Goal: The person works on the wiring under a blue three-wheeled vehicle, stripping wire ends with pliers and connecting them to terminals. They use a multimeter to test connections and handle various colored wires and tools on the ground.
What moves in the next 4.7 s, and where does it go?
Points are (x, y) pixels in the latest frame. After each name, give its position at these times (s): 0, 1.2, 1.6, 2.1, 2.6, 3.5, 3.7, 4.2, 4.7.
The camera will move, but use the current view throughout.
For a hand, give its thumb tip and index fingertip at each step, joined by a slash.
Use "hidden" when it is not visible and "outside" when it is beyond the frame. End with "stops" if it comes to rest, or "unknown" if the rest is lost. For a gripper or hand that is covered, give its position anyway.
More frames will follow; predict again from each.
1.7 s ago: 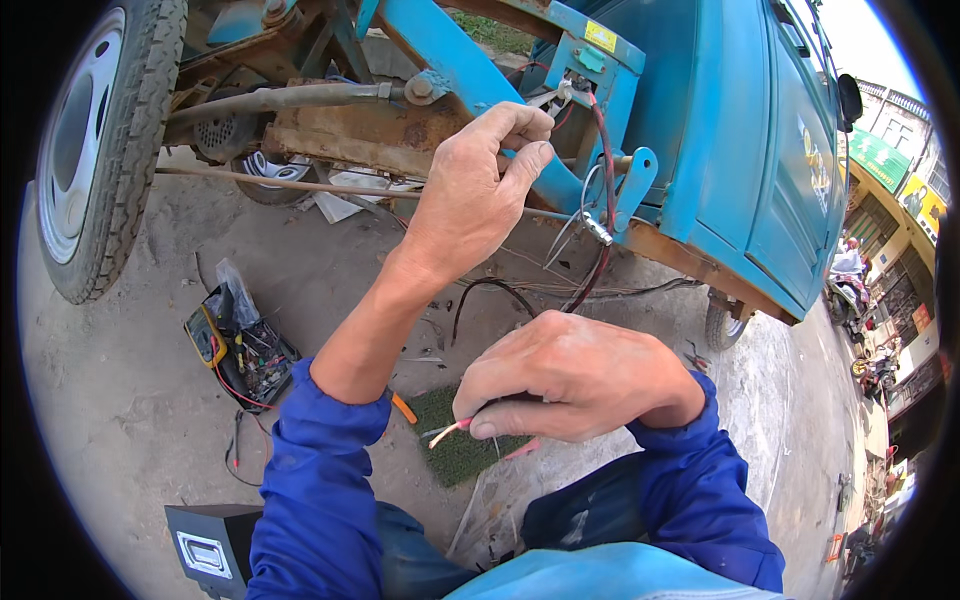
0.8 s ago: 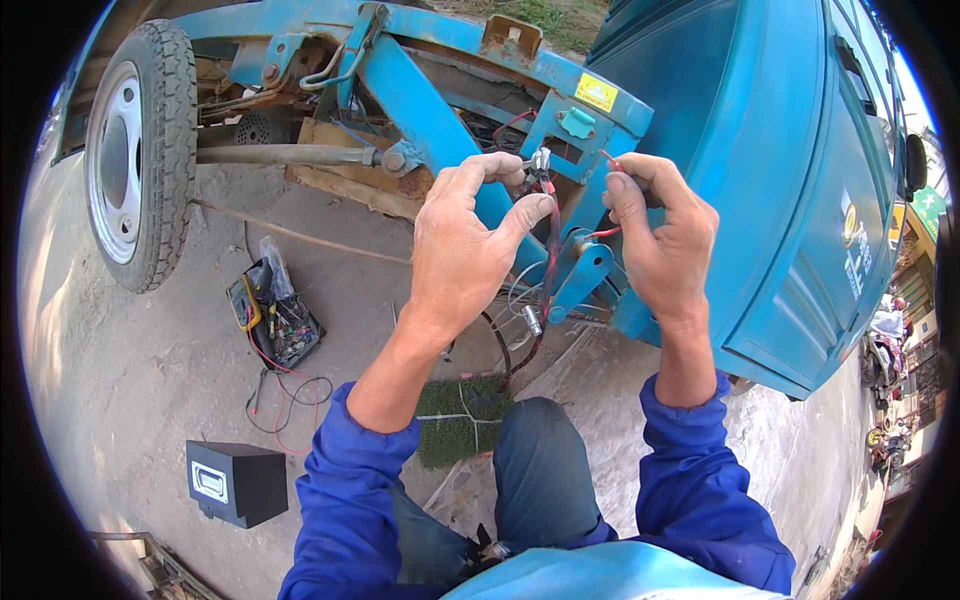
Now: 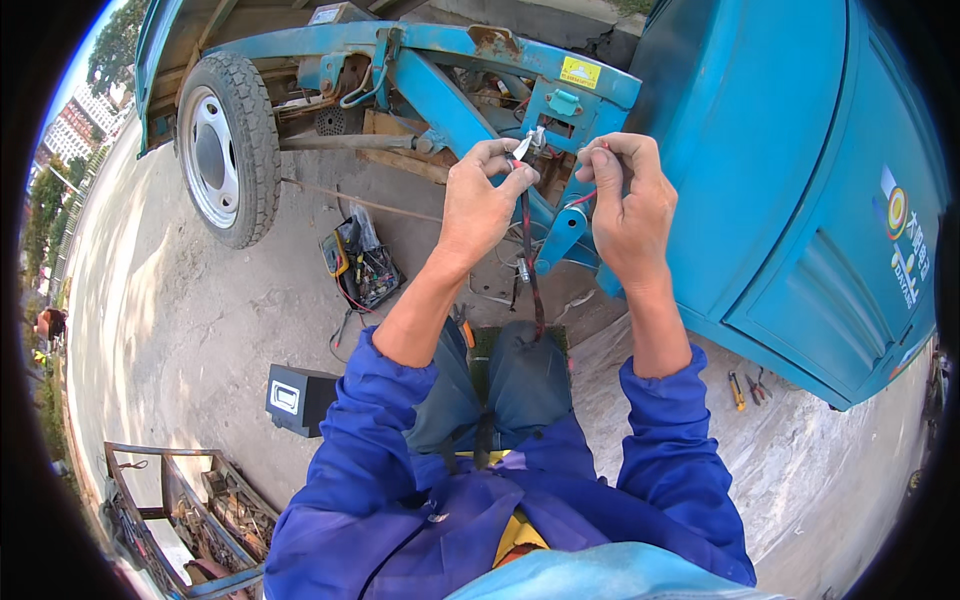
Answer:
red and black power cable with plug: (530, 262) (546, 321) (539, 346) (559, 372) (565, 369) (555, 374) (554, 375) (553, 371) (572, 343)
short red wire with stripped ends: (586, 196) (520, 327) (515, 357) (557, 368) (552, 366) (557, 379) (558, 382) (555, 374) (571, 343)
red vehicle lead wire: (510, 94) (510, 94) (510, 94) (510, 94) (510, 94) hidden hidden (516, 100) (522, 125)
left hand: (533, 175)/(515, 145) (495, 265)/(485, 266) (505, 302)/(498, 287) (486, 250)/(485, 243) (464, 235)/(469, 230) (517, 107)/(519, 106) (507, 98)/(504, 93) (498, 98)/(501, 79) (501, 111)/(506, 92)
right hand: (595, 152)/(598, 148) (513, 276)/(516, 266) (524, 298)/(526, 292) (575, 318)/(577, 312) (570, 321)/(573, 315) (562, 338)/(567, 328) (566, 337)/(572, 329) (565, 333)/(570, 323) (574, 285)/(579, 268)

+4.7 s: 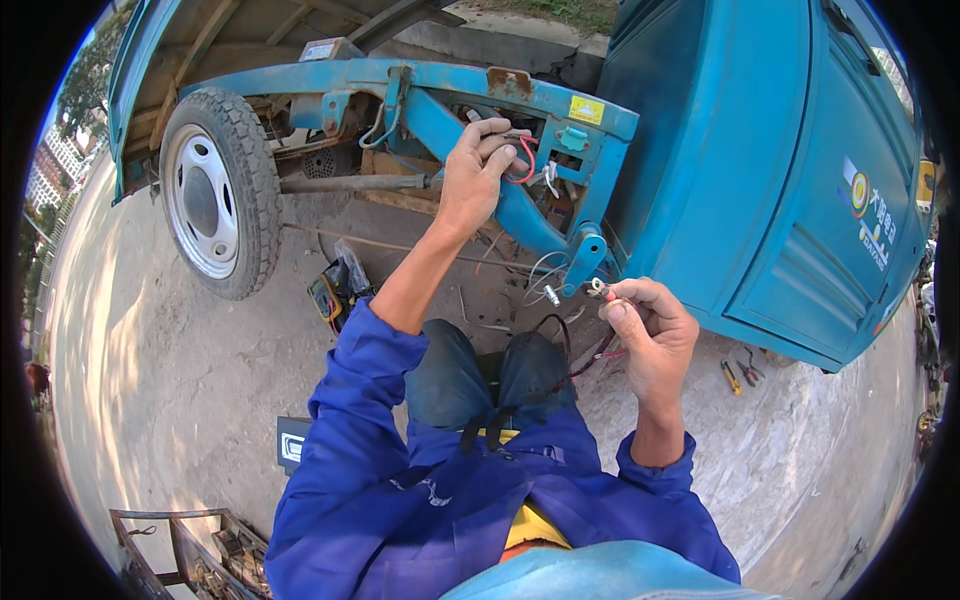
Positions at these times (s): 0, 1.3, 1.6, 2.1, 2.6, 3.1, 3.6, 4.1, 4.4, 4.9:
red and black power cable with plug: (594, 355) (576, 272) (573, 264) (574, 263) (573, 260) (576, 261) (575, 259) (570, 252) stops
short red wire with stripped ends: (615, 352) (542, 146) (540, 150) (545, 160) (543, 152) (545, 150) (548, 159) (536, 140) (527, 137) (524, 138)
red vehicle lead wire: (530, 160) (525, 181) (525, 182) (527, 183) (525, 183) (526, 178) (531, 176) stops
left hand: (511, 148)/(513, 129) (523, 141)/(519, 127) (524, 137)/(518, 125) (524, 141)/(512, 131) (524, 146)/(516, 136) (513, 134)/(513, 136) (528, 142)/(532, 146) (528, 147)/(528, 152) stops
right hand: (611, 303)/(613, 288) (536, 148)/(543, 145) (536, 155)/(540, 149) (540, 167)/(543, 156) (537, 161)/(542, 155) (542, 158)/(551, 153) (536, 166)/(547, 159) (552, 135)/(545, 132) (535, 128)/(533, 125) (533, 130)/(534, 130)

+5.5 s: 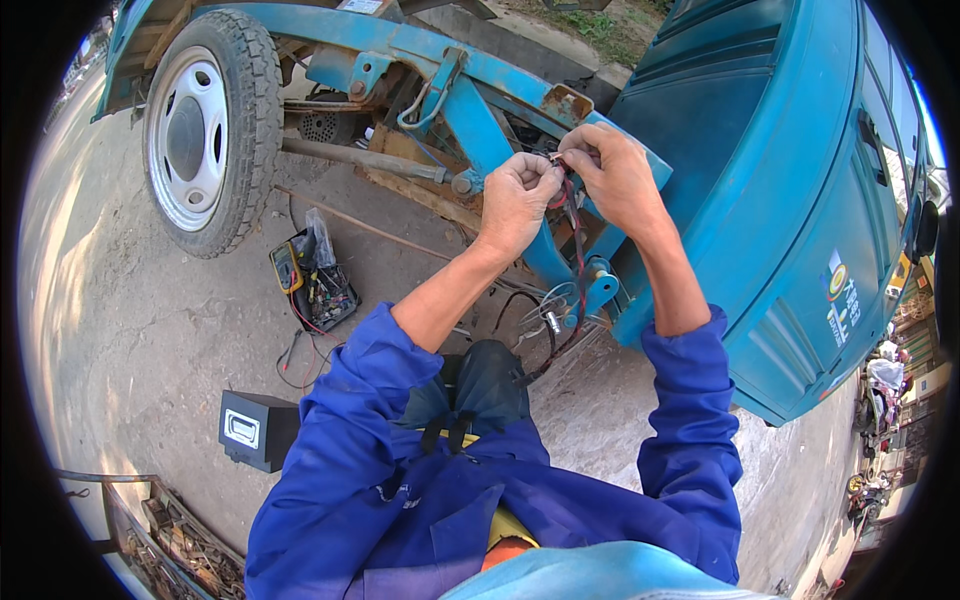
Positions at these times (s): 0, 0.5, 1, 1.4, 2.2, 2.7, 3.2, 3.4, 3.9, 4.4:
red and black power cable with plug: (581, 277) (581, 278) (584, 279) (585, 279) (582, 277) (584, 278) (583, 290) (576, 329) (562, 350) (558, 352)
short red wire with stripped ends: (559, 160) (554, 161) (556, 157) (560, 167) (551, 160) (558, 165) (549, 174) (545, 183) (542, 193) (545, 193)
red vehicle lead wire: (562, 199) (564, 200) (564, 197) (566, 196) (562, 200) (565, 202) (558, 210) (563, 173) stops
left hand: (560, 169)/(556, 174) (562, 168)/(558, 174) (560, 176)/(538, 166) (557, 176)/(539, 166) (540, 159)/(541, 155) (546, 159)/(549, 166) (551, 171)/(551, 186) (544, 178)/(545, 192) (537, 187)/(537, 200) (539, 196)/(534, 202)
right hand: (569, 156)/(570, 152) (561, 162)/(562, 162) (564, 151)/(565, 148) (563, 150)/(563, 147) (553, 157)/(547, 141) (561, 160)/(556, 143) (562, 176)/(568, 173) (553, 207)/(555, 201) (549, 224)/(548, 209) (545, 222)/(550, 203)

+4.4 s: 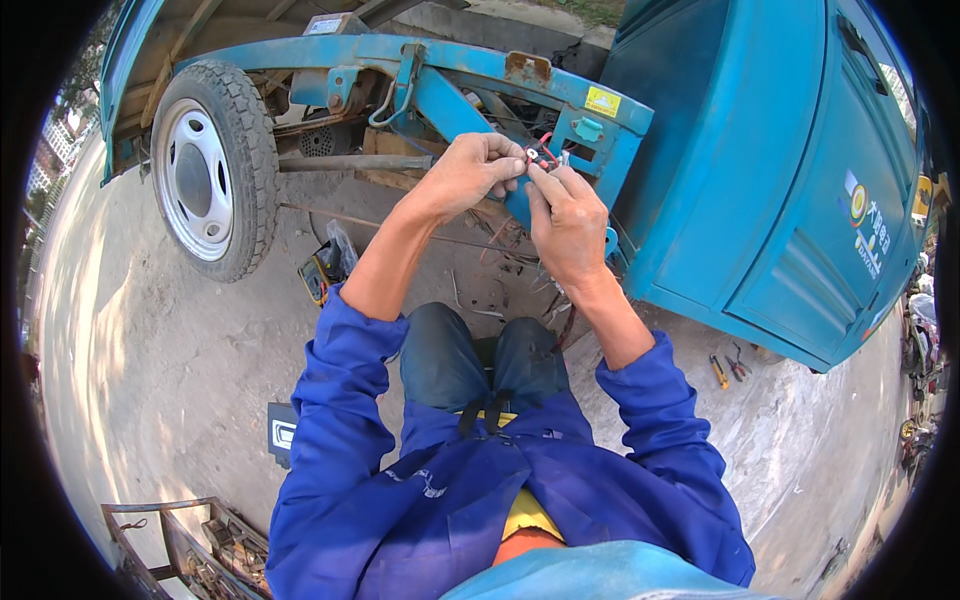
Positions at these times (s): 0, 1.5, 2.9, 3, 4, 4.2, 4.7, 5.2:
red and black power cable with plug: (570, 315) (527, 179) (560, 248) (560, 248) (572, 243) (575, 241) (631, 318) (631, 318)
short red wire with stripped ends: (528, 159) (515, 160) (496, 191) (493, 192) (505, 165) (500, 165) stops
red vehicle lead wire: (545, 139) (542, 141) (540, 176) (539, 176) (537, 176) (533, 176) stops
left hand: (524, 163)/(522, 171) (516, 145)/(514, 165) (519, 158)/(509, 169) (519, 158)/(508, 169) (506, 172)/(507, 171) (497, 179)/(502, 171) (464, 193)/(467, 178) (452, 307)/(457, 303)
right hand: (533, 187)/(534, 168) (513, 220)/(515, 182) (523, 148)/(525, 154) (524, 148)/(526, 155) (526, 142)/(529, 150) (531, 144)/(529, 127) (608, 201)/(607, 190) (598, 228)/(599, 219)

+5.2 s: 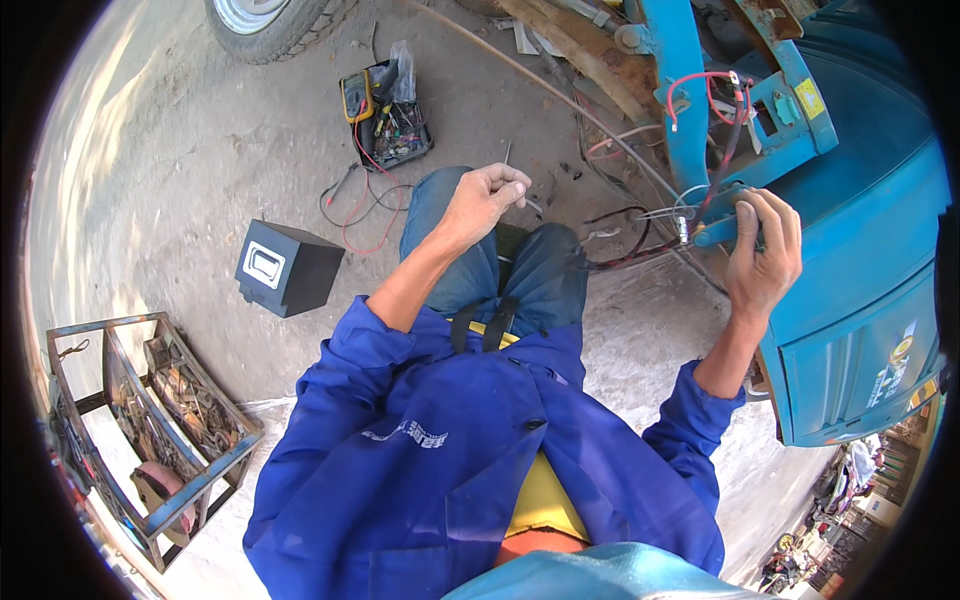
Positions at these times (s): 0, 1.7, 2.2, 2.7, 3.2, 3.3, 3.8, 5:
left hand: (525, 185)/(530, 183) (352, 198)/(356, 191) (380, 160)/(376, 165) (390, 136)/(387, 139) (397, 143)/(399, 142) (396, 147)/(401, 145) (405, 127)/(419, 117) (384, 119)/(386, 107)

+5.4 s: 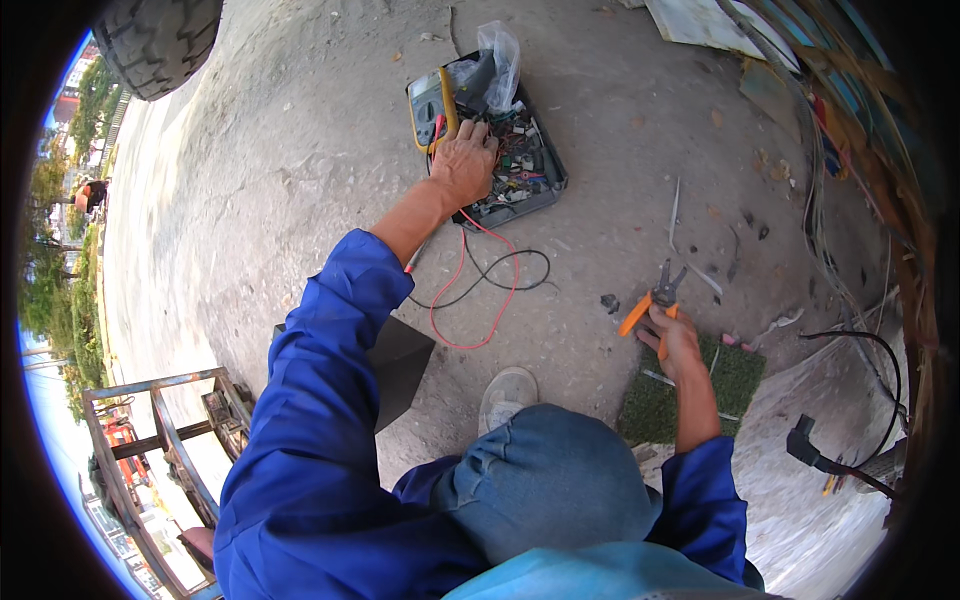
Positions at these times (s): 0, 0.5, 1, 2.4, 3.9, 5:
black toolbox tray of parts: (507, 150) (504, 159) (512, 157) (458, 119) (539, 152) (508, 121)
yellow multimeter with leads: (432, 109) (433, 112) (433, 112) (474, 144) (510, 154) (476, 99)
clear plastic bag: (498, 64) (498, 64) (498, 52) (557, 146) (492, 204) (417, 151)
left hand: (485, 171)/(492, 141) (526, 115)/(508, 88) (513, 98)/(503, 77) (545, 201)/(544, 161) (552, 236)/(563, 213) (518, 153)/(538, 139)

